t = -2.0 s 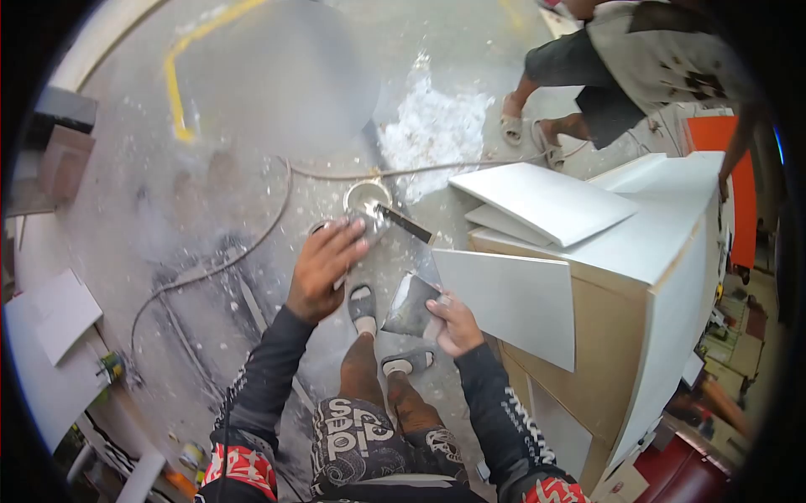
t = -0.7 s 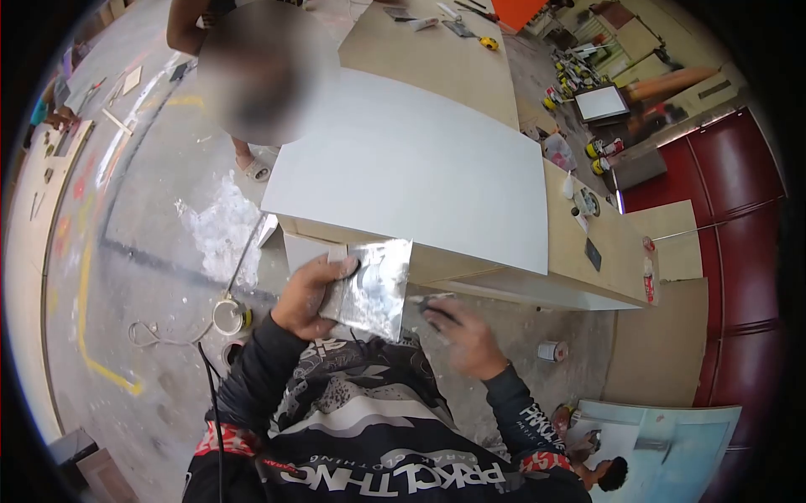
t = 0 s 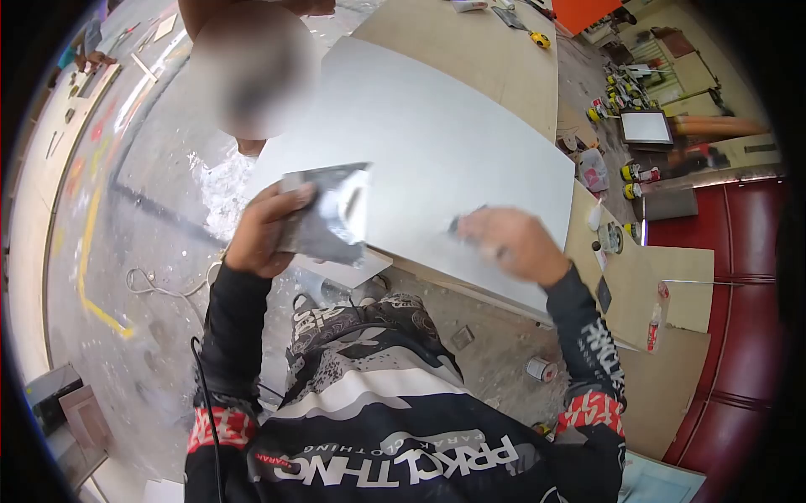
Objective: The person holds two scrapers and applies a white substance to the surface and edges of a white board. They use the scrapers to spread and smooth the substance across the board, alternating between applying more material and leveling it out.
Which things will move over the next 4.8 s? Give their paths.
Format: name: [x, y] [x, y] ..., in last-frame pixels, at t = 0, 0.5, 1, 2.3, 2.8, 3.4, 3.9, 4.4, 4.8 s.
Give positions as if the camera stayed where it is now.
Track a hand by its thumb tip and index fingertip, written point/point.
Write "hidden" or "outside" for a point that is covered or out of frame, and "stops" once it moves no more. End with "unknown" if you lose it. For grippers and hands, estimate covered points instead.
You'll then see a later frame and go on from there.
wide shiny metal scraper: [327, 211] [337, 273] [353, 276] [335, 303] [396, 256] [364, 239] [352, 247] [344, 282] [386, 288]
smaller dark metal scraper: [466, 226] [509, 110] [501, 108] [439, 284] [438, 265] [506, 109] [485, 136] [442, 264] [425, 284]
left hand: [310, 193]/[328, 186] [310, 266]/[323, 250] [329, 271]/[339, 255] [316, 284]/[336, 284] [380, 249]/[395, 234] [341, 225]/[357, 214] [326, 233]/[347, 223] [326, 264]/[349, 259] [367, 268]/[384, 266]
right hand: [499, 239]/[471, 224] [518, 121]/[508, 106] [512, 118]/[502, 104] [457, 304]/[446, 283] [442, 307]/[424, 281] [511, 120]/[509, 110] [502, 148]/[484, 133] [459, 276]/[448, 257] [436, 329]/[427, 298]

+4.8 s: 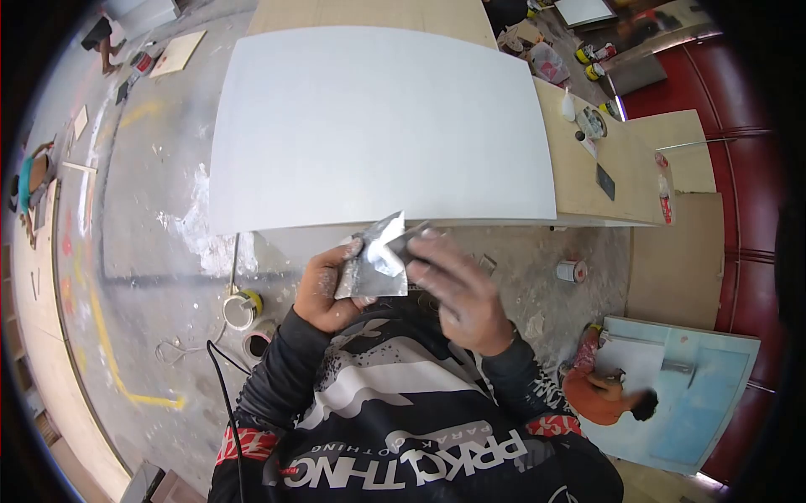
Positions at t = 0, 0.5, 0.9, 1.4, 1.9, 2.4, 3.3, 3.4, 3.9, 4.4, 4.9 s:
wide shiny metal scraper: [375, 260] [445, 151] [382, 154] [380, 169] [361, 179] [337, 224] [373, 140] [355, 115] [363, 171] [353, 186] [370, 242]
smaller dark metal scraper: [411, 241] [493, 164] [462, 36] [449, 37] [451, 41] [469, 123] [478, 137] [478, 75] [458, 28] [444, 49] [466, 168]
left hand: [347, 250]/[365, 238] [433, 201]/[459, 168] [383, 188]/[388, 150] [387, 197]/[378, 163] [364, 199]/[361, 164] [306, 243]/[327, 231] [345, 119]/[366, 109] [323, 103]/[342, 90] [331, 167]/[342, 151] [318, 185]/[333, 171] [338, 229]/[359, 218]
right hand: [443, 283]/[417, 257] [522, 150]/[495, 138] [477, 42]/[459, 29] [462, 41]/[446, 32] [470, 47]/[451, 36] [492, 135]/[472, 120] [501, 150]/[470, 131] [508, 101]/[482, 79] [462, 33]/[457, 27] [463, 54]/[441, 49] [483, 173]/[463, 161]

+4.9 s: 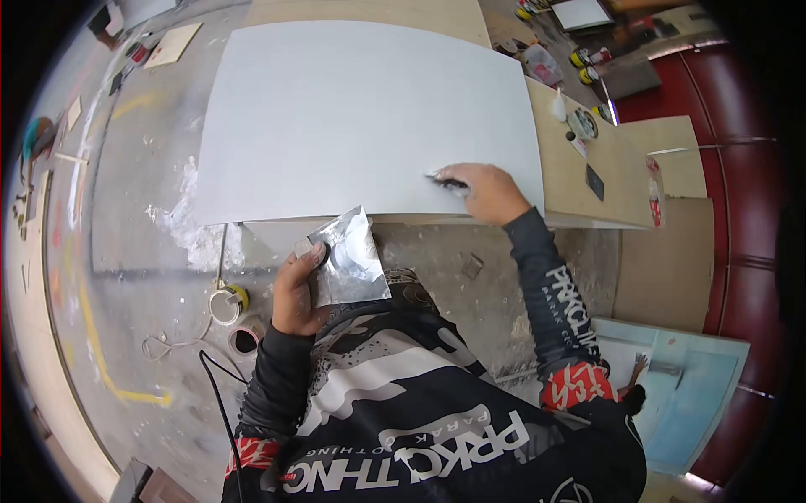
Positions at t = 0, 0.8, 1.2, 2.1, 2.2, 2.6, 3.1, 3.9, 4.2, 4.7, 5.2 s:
wide shiny metal scraper: [348, 260] [423, 179] [435, 150] [393, 154] [395, 154] [384, 173] [363, 217] [411, 248] [392, 150] [377, 193] [399, 199]
smaller dark metal scraper: [447, 182] [482, 220] [522, 90] [481, 44] [480, 45] [464, 40] [479, 111] [476, 228] [479, 143] [462, 43] [479, 75]
left hand: [318, 248]/[338, 235] [398, 174]/[410, 153] [420, 190]/[454, 155] [391, 173]/[392, 144] [393, 174]/[393, 146] [382, 189]/[383, 161] [351, 236]/[350, 208] [389, 236]/[404, 229] [361, 130]/[383, 111] [350, 191]/[357, 172] [371, 190]/[382, 174]
right hand: [463, 188]/[445, 175] [490, 244]/[478, 211] [542, 103]/[522, 82] [494, 54]/[482, 41] [489, 52]/[480, 42] [478, 47]/[462, 39] [498, 118]/[476, 108] [492, 272]/[489, 239] [506, 166]/[486, 142] [477, 51]/[466, 43] [497, 81]/[476, 70]

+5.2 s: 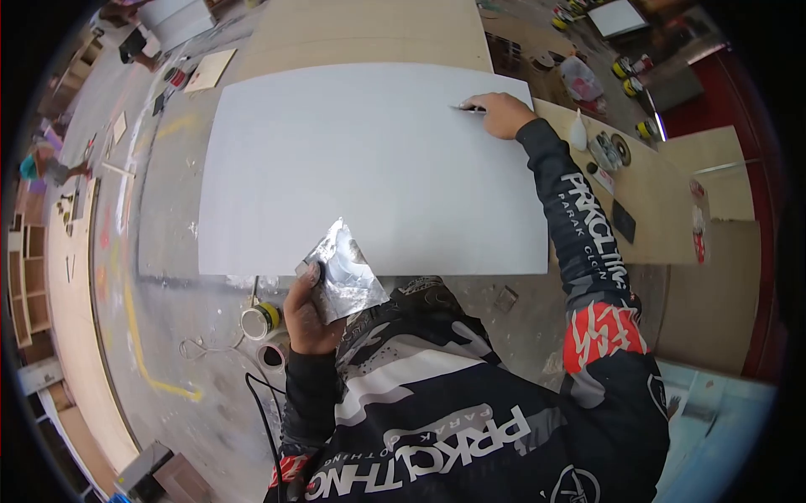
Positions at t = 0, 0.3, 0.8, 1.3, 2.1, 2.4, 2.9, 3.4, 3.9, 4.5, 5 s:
wide shiny metal scraper: [343, 274] [351, 311] [349, 341] [334, 288] [388, 261] [382, 254] [396, 257] [376, 260] [364, 291] [411, 298] [460, 222]
smaller dark metal scraper: [469, 109] [480, 191] [459, 326] [434, 311] [484, 75] [471, 81] [485, 75] [471, 90] [486, 212] [443, 294] [533, 190]
left hand: [312, 268]/[328, 249] [322, 303]/[342, 285] [331, 341]/[346, 321] [310, 309]/[326, 280] [385, 292]/[391, 256] [384, 279]/[383, 247] [395, 276]/[397, 248] [372, 277]/[372, 247] [339, 312]/[351, 284] [385, 290]/[403, 276] [440, 262]/[469, 230]
right hand: [488, 114]/[466, 104] [506, 201]/[481, 188] [480, 345]/[461, 322] [445, 330]/[433, 310] [497, 83]/[482, 70] [487, 90]/[471, 76] [496, 84]/[486, 75] [490, 93]/[468, 84] [501, 221]/[485, 205] [467, 332]/[451, 309] [554, 192]/[531, 170]

